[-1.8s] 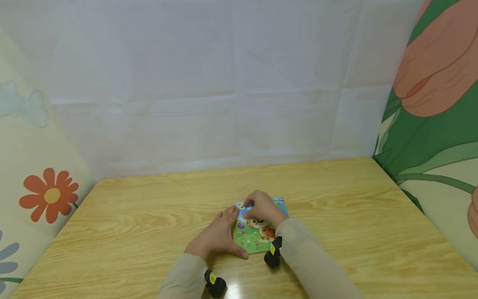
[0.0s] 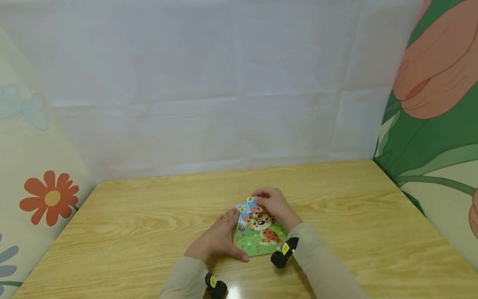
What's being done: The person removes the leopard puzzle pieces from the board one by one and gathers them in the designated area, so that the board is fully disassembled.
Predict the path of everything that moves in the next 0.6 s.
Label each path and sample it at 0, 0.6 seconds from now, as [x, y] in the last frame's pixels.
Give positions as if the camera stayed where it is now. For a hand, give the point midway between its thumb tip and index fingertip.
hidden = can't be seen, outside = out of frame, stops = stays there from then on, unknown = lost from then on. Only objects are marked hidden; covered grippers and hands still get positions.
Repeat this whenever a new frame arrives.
puzzle corner piece with sun and leopard ear: [254, 207] [268, 200]
right hand: [238, 195] [250, 191]

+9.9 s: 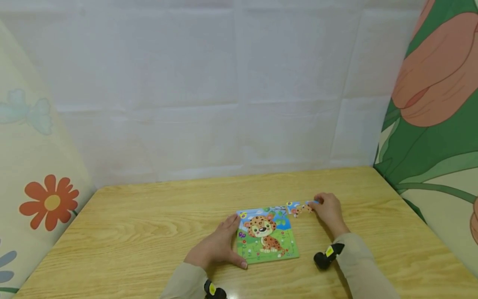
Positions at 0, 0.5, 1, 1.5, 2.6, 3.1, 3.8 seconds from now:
right hand: [296, 199] [291, 190] [272, 199] [260, 210] [256, 215] [255, 215] [255, 211]

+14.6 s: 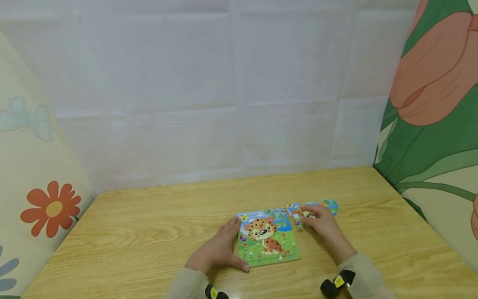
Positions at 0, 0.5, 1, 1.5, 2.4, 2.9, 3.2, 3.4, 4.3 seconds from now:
right hand: [284, 212] [283, 218] [283, 221] [281, 208] [247, 221] [245, 228] stops

